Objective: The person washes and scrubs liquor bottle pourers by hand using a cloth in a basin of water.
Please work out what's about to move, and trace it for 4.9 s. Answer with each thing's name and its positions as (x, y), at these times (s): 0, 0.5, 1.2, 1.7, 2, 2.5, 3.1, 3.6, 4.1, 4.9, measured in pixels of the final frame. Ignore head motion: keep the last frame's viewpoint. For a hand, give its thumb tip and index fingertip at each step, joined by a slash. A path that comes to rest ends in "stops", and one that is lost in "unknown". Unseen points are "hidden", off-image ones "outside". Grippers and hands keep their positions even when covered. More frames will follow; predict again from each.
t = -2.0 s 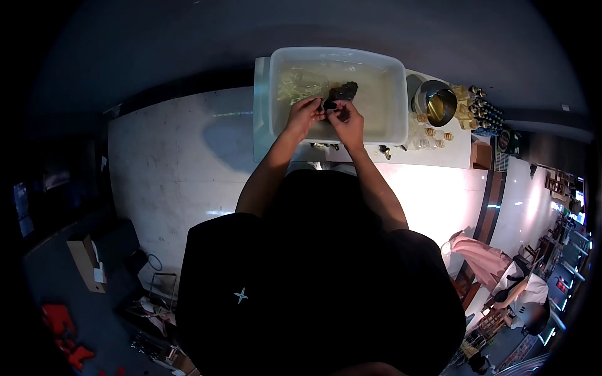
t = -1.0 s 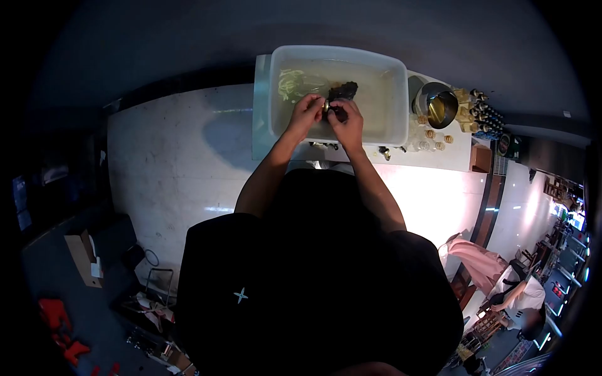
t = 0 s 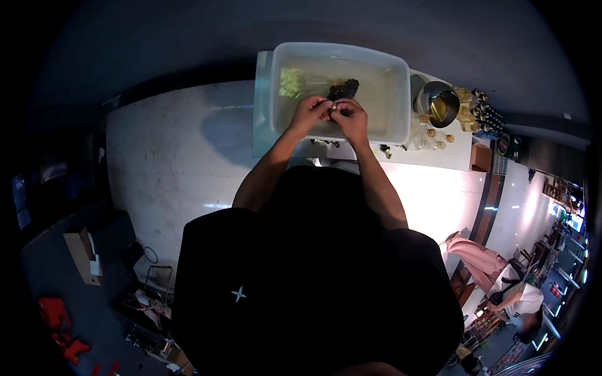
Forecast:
gold and black bottle pourer: (334, 107) (333, 106) (333, 105) (332, 106) (331, 104) (332, 107) (330, 104) (330, 104) (330, 105) (312, 99)
left hand: (329, 103)/(331, 104) (329, 103)/(330, 105) (329, 101)/(330, 105) (328, 101)/(330, 103) (329, 100)/(330, 102) (330, 102)/(330, 105) (326, 98)/(328, 103) (326, 98)/(328, 103) (326, 100)/(328, 105) (307, 92)/(309, 99)

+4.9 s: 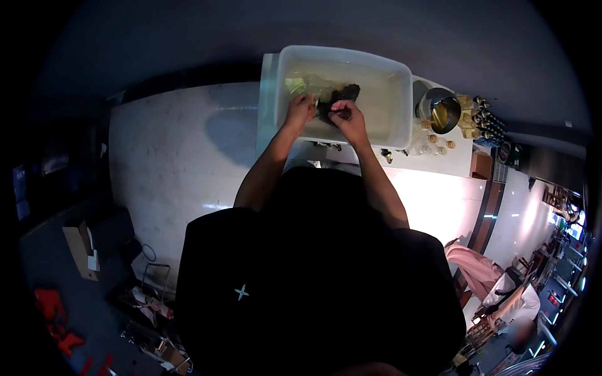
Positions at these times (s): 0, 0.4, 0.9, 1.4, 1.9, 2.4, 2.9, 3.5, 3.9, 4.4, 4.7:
gold and black bottle pourer: (316, 102) (326, 109) (327, 108) (328, 113) (329, 116) (330, 119) (336, 118) (335, 119) (329, 121) stops
left hand: (311, 95)/(313, 102) (323, 103)/(322, 108) (322, 99)/(323, 107) (326, 105)/(326, 111) (326, 108)/(326, 113) (328, 110)/(328, 114) (333, 115)/(330, 114) (326, 122)/(328, 118) (324, 123)/(323, 118) stops
right hand: (331, 114)/(335, 107) (328, 113)/(334, 108) (332, 115)/(334, 110) (332, 117)/(334, 112) (333, 120)/(333, 117) stops

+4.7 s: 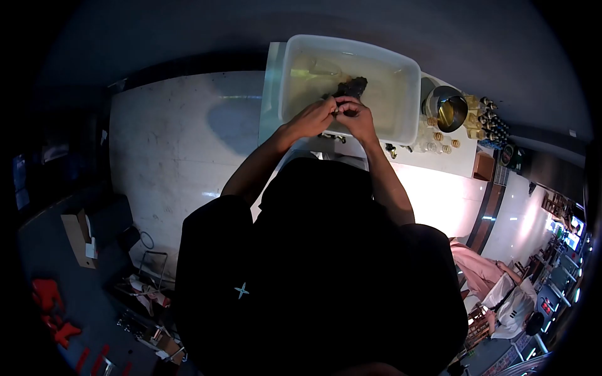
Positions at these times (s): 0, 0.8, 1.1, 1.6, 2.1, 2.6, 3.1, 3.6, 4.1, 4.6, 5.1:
left hand: (331, 113)/(330, 109) (331, 114)/(330, 110) (329, 113)/(329, 110) (333, 115)/(333, 110) (329, 116)/(333, 113) (331, 115)/(333, 113) (325, 108)/(322, 108) (337, 107)/(331, 106) (333, 91)/(332, 98) (332, 92)/(333, 102) (325, 87)/(332, 98)
right hand: (338, 116)/(340, 113) (339, 116)/(343, 113) (340, 116)/(339, 113) (339, 116)/(339, 114) (341, 119)/(342, 115) (340, 117)/(344, 114) (333, 112)/(337, 117) (340, 96)/(339, 111) (343, 94)/(338, 105) (344, 95)/(342, 105) (348, 95)/(343, 106)

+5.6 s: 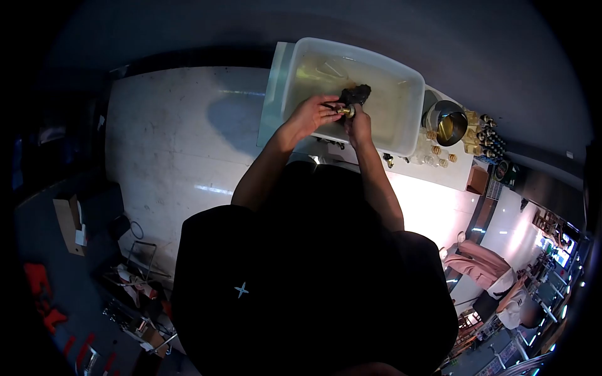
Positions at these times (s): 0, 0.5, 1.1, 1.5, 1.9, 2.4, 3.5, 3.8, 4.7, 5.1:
gold and black bottle pourer: (347, 111) (349, 111) (344, 111) (342, 109) (339, 107) (335, 106) (321, 102) (320, 99) (338, 112) (334, 106)
left hand: (323, 96)/(337, 100) (329, 107)/(337, 100) (329, 107)/(334, 100) (329, 107)/(332, 101) (330, 103)/(336, 97) (330, 102)/(332, 97) (315, 96)/(312, 92) (314, 97)/(312, 91) (335, 115)/(329, 116) (332, 101)/(329, 111)
right hand: (354, 104)/(348, 114) (355, 105)/(348, 113) (352, 103)/(347, 112) (351, 101)/(347, 114) (353, 99)/(342, 103) (340, 103)/(337, 102) (343, 102)/(341, 103) (339, 100)/(331, 109) (342, 104)/(337, 115) (337, 98)/(329, 109)

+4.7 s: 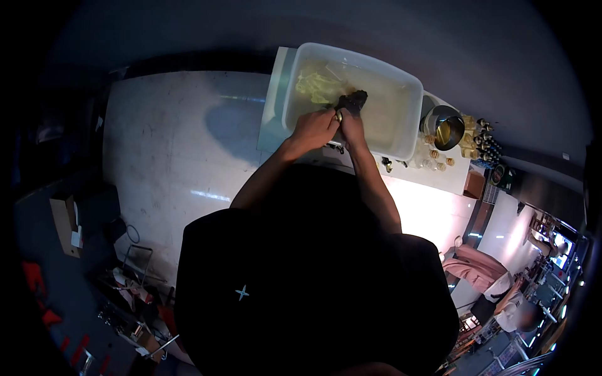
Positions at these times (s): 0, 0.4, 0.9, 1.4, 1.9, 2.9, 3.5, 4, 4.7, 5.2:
gold and black bottle pourer: (339, 117) (336, 110) (338, 110) (329, 110) (319, 96) hidden hidden hidden hidden hidden
dark gray cloth: (354, 102) (354, 102) (354, 102) (354, 102) (354, 102) (354, 102) (375, 92) (368, 118) (369, 140) (353, 133)
black pourer stopper: hidden hidden hidden (334, 115) (366, 115) hidden hidden hidden hidden hidden
left hand: (337, 119)/(331, 120) (333, 105)/(330, 115) (336, 101)/(328, 116) (326, 103)/(319, 117) (318, 92)/(308, 105) (316, 103)/(312, 96) (335, 113)/(329, 107) (345, 114)/(340, 109) (341, 118)/(334, 114) (343, 123)/(337, 117)
right hand: (343, 109)/(337, 119) (338, 103)/(330, 114) (337, 103)/(334, 114) (339, 106)/(335, 114) (370, 111)/(367, 121) (358, 107)/(352, 114) (345, 116)/(347, 98) (355, 126)/(353, 115) (341, 137)/(345, 131) (339, 134)/(343, 132)

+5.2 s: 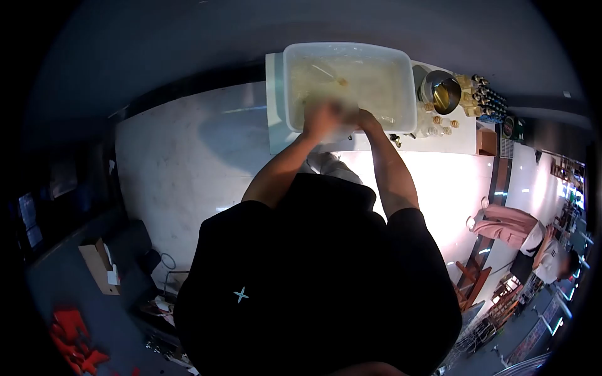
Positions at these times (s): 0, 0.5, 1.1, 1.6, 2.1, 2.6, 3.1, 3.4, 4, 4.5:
dark gray cloth: (352, 118) (365, 95) (373, 100) (375, 113) (364, 112) (360, 110) (382, 109) (360, 110) (360, 95) (365, 93)
left hand: (342, 110)/(336, 106) (342, 109)/(334, 104) (340, 107)/(332, 101) (338, 109)/(333, 104) (336, 111)/(337, 105) (333, 112)/(336, 104) (339, 111)/(340, 104) (337, 113)/(337, 110) (340, 112)/(340, 104) (328, 92)/(334, 103)
right hand: (343, 121)/(346, 119) (359, 86)/(366, 83) (373, 72)/(371, 83) (367, 87)/(369, 94) (346, 108)/(355, 93) (344, 98)/(354, 92) (378, 91)/(366, 90) (340, 101)/(351, 93) (343, 89)/(352, 90) (358, 85)/(351, 83)

